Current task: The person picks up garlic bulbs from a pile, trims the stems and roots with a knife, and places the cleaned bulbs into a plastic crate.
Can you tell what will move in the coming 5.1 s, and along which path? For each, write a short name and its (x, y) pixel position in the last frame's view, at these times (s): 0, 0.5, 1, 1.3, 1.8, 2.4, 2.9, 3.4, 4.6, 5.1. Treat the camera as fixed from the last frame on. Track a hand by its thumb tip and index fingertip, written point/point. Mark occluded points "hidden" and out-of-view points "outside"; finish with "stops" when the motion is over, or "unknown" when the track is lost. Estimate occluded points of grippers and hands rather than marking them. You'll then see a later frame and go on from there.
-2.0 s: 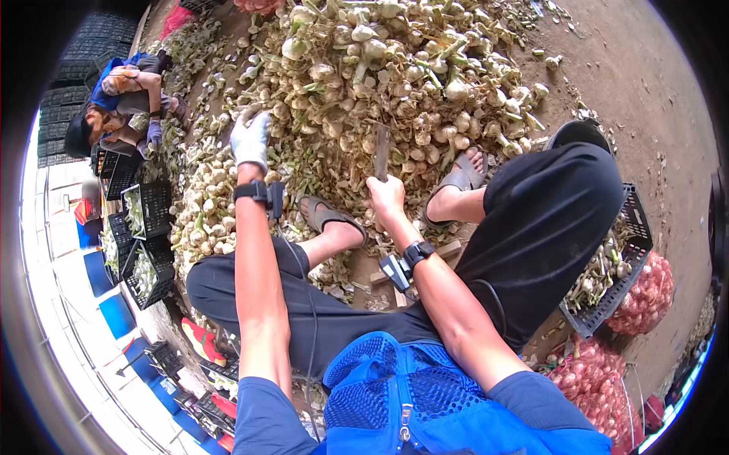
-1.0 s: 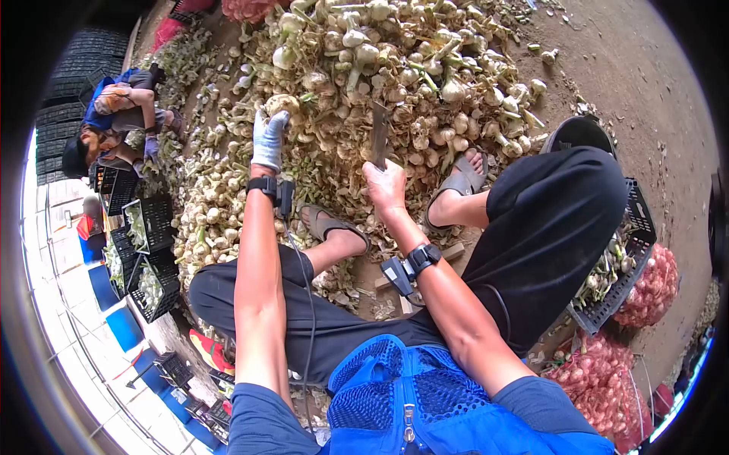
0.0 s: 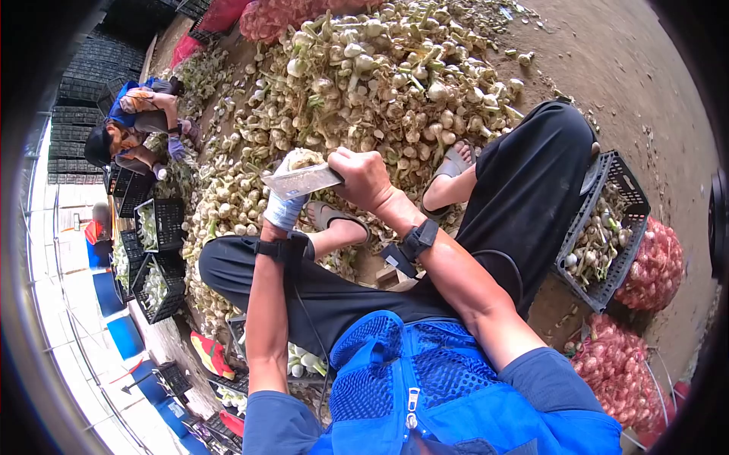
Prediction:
broad-bladed knife: (306, 181) (319, 178) (356, 127) (368, 115) (336, 125) (370, 154) (377, 156) (381, 129) (306, 148) (314, 169)
garlic bulb: (303, 162) (309, 160) (303, 139) (288, 144) (282, 149) hidden hidden hidden hidden hidden
garlic bulb: hidden hidden hidden hidden hidden hidden (310, 81) (317, 83) (297, 136) (309, 151)
left hand: (316, 176)/(310, 160) (326, 178)/(320, 157) (309, 145)/(315, 133) (298, 152)/(298, 133) (270, 153)/(282, 141) (224, 112)/(218, 100) (319, 98)/(319, 77) (319, 87)/(320, 83) (301, 152)/(305, 142) (325, 166)/(318, 147)
right hand: (334, 175)/(337, 168) (341, 166)/(345, 160) (343, 153)/(342, 164) (344, 135)/(342, 144) (332, 147)/(335, 151) (365, 175)/(365, 184) (373, 174)/(376, 183) (372, 147)/(373, 157) (329, 155)/(338, 143) (339, 163)/(345, 158)

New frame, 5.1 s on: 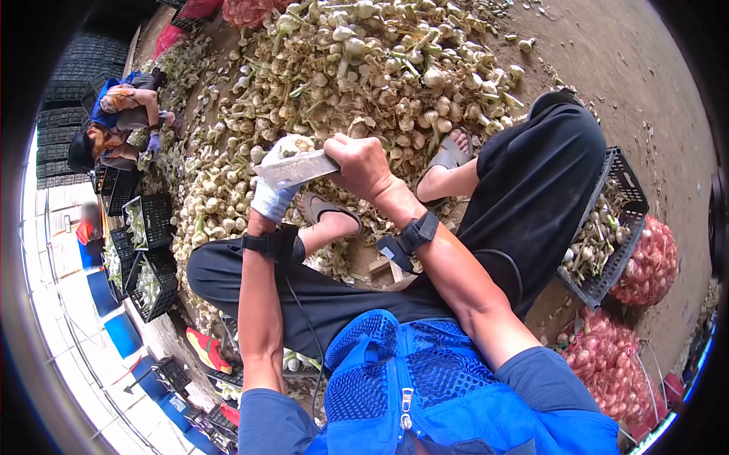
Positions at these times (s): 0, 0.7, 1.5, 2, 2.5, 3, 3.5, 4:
broad-bladed knife: (301, 169) (367, 111) (356, 95) (339, 171) (360, 154) (363, 165) (357, 160) (308, 126)
garlic bulb: (295, 149) (303, 154) (285, 159) (267, 159) hidden hidden hidden hidden
garlic bulb: hidden hidden hidden hidden hidden (252, 151) (259, 148) (190, 137)
left hand: (313, 165)/(305, 144) (325, 166)/(316, 149) (302, 153)/(297, 140) (274, 147)/(278, 139) (164, 209)/(160, 203) (259, 150)/(250, 154) (265, 151)/(252, 144) (197, 153)/(183, 127)
right hand: (328, 162)/(335, 156) (376, 122)/(390, 119) (333, 122)/(337, 134) (353, 195)/(357, 192) (359, 175)/(365, 177) (359, 182)/(364, 188) (350, 178)/(357, 186) (305, 149)/(311, 155)

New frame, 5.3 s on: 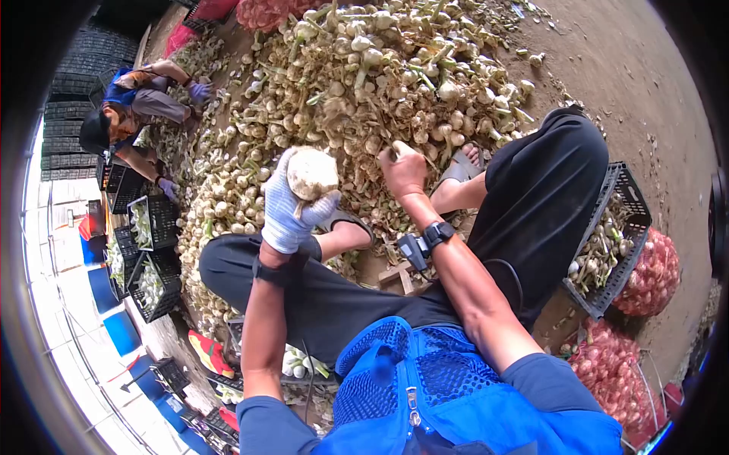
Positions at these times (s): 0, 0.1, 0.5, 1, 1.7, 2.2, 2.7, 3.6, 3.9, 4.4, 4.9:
broad-bladed knife: (390, 148) (374, 122) (379, 117) (341, 133) (398, 142) (408, 136) (428, 99) (321, 172) (329, 174) (377, 117) (387, 103)
garlic bulb: (312, 174) (315, 165) (288, 148) (286, 161) hidden hidden hidden hidden hidden hidden hidden
garlic bulb: (371, 58) (371, 58) (371, 58) (371, 58) (371, 58) (371, 58) (385, 102) (318, 147) (318, 154) (327, 145) (273, 142)
left hand: (336, 192)/(311, 152) (344, 189)/(315, 139) (308, 169)/(281, 118) (301, 158)/(292, 146) (255, 111)/(251, 101) (372, 80)/(353, 79) (358, 121)/(358, 118) (342, 171)/(327, 140) (339, 178)/(332, 153) (352, 161)/(328, 129) (282, 157)/(288, 124)
right hand: (383, 149)/(392, 157) (364, 148)/(368, 156) (347, 146)/(343, 150) (341, 150)/(348, 150) (381, 162)/(382, 172) (393, 151)/(390, 161) (411, 103)/(394, 116) (350, 166)/(358, 157) (349, 165)/(359, 159) (368, 142)/(372, 152) (353, 135)/(351, 145)

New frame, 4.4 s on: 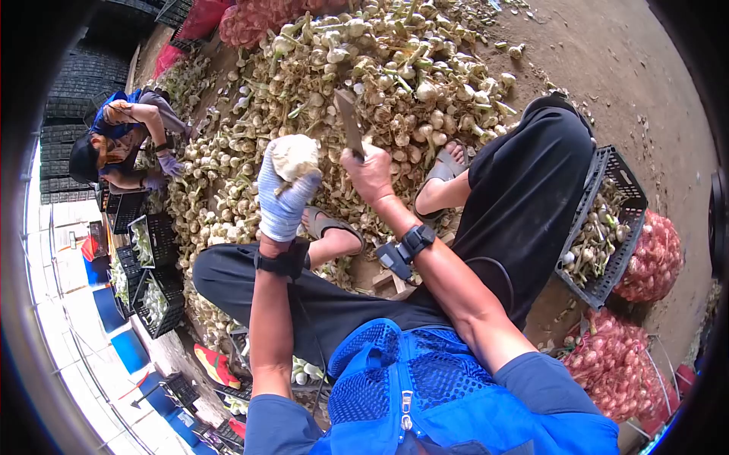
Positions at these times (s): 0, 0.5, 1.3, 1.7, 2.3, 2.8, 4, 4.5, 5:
broad-bladed knife: (350, 125) (350, 112) (369, 147) (393, 145) (403, 139) (392, 100) (303, 192) (387, 112) (360, 111)
garlic bulb: (295, 157) (245, 159) hidden hidden hidden hidden hidden hidden hidden
garlic bulb: hidden hidden hidden hidden (351, 100) (348, 125) (293, 171) (304, 176) (265, 167)
left hand: (319, 170)/(297, 142) (253, 172)/(260, 141) (169, 189)/(173, 176) (338, 100)/(330, 93) (361, 104)/(345, 92) (343, 140)/(340, 103) (318, 190)/(306, 162) (331, 193)/(303, 153) (272, 188)/(273, 145)
right hand: (342, 150)/(348, 159) (321, 145)/(321, 155) (356, 169)/(357, 180) (374, 163)/(373, 173) (381, 153)/(379, 163) (370, 116)/(363, 129) (325, 182)/(331, 172) (377, 140)/(377, 149) (329, 145)/(328, 153)

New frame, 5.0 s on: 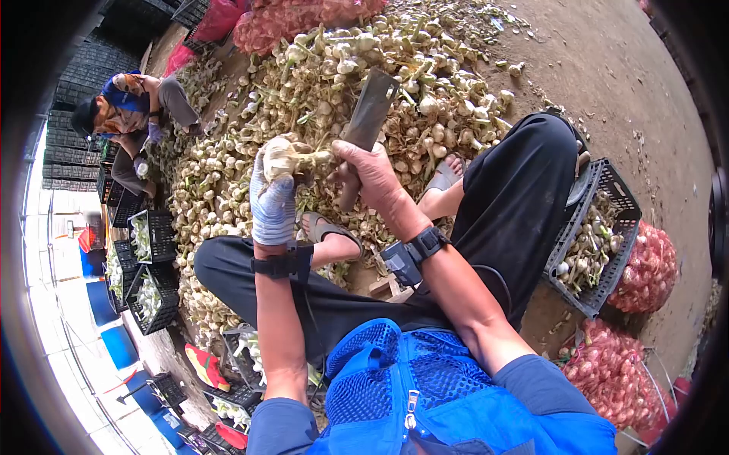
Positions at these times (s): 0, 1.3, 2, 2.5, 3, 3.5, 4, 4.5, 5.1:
broad-bladed knife: (369, 115) (417, 142) (401, 117) (307, 185) (340, 148) (351, 137) (371, 106) (338, 159) (417, 128)
garlic bulb: hidden hidden (367, 106) (304, 161) (309, 183) (299, 151) (300, 162) hidden hidden
left hand: (286, 175)/(287, 140) (391, 110)/(401, 100) (374, 114)/(370, 104) (323, 175)/(315, 153) (331, 193)/(322, 177) (309, 155)/(301, 135) (324, 171)/(318, 138) (308, 163)/(307, 155) (248, 151)/(254, 146)
right hand: (339, 144)/(337, 151) (393, 152)/(388, 160) (391, 133)/(392, 142) (335, 181)/(340, 171) (363, 162)/(367, 161) (331, 160)/(329, 167) (347, 139)/(352, 145) (341, 182)/(345, 177) (392, 138)/(391, 143)

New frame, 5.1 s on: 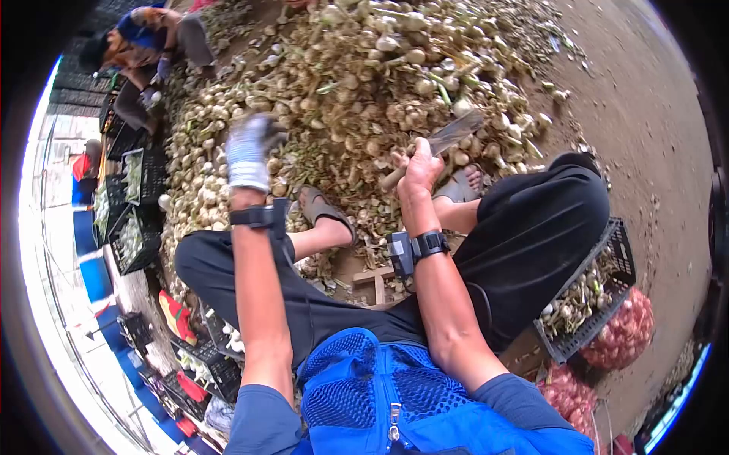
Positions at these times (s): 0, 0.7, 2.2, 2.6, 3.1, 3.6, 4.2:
broad-bladed knife: (449, 135) (478, 140) (328, 168) (335, 172) (358, 155) (337, 176) (389, 134)
garlic bulb: hidden (419, 115) (323, 136) (324, 148) (328, 159) (329, 157) (336, 158)
left hand: (255, 120)/(262, 114) (417, 128)/(422, 107) (344, 166)/(340, 147) (345, 176)/(344, 166) (352, 170)/(351, 159) (347, 184)/(350, 169) (357, 175)/(357, 134)
right hand: (418, 139)/(416, 144) (447, 137)/(443, 146) (351, 174)/(366, 166) (360, 170)/(370, 165) (366, 165)/(380, 162) (357, 177)/(368, 170) (358, 159)/(350, 162)

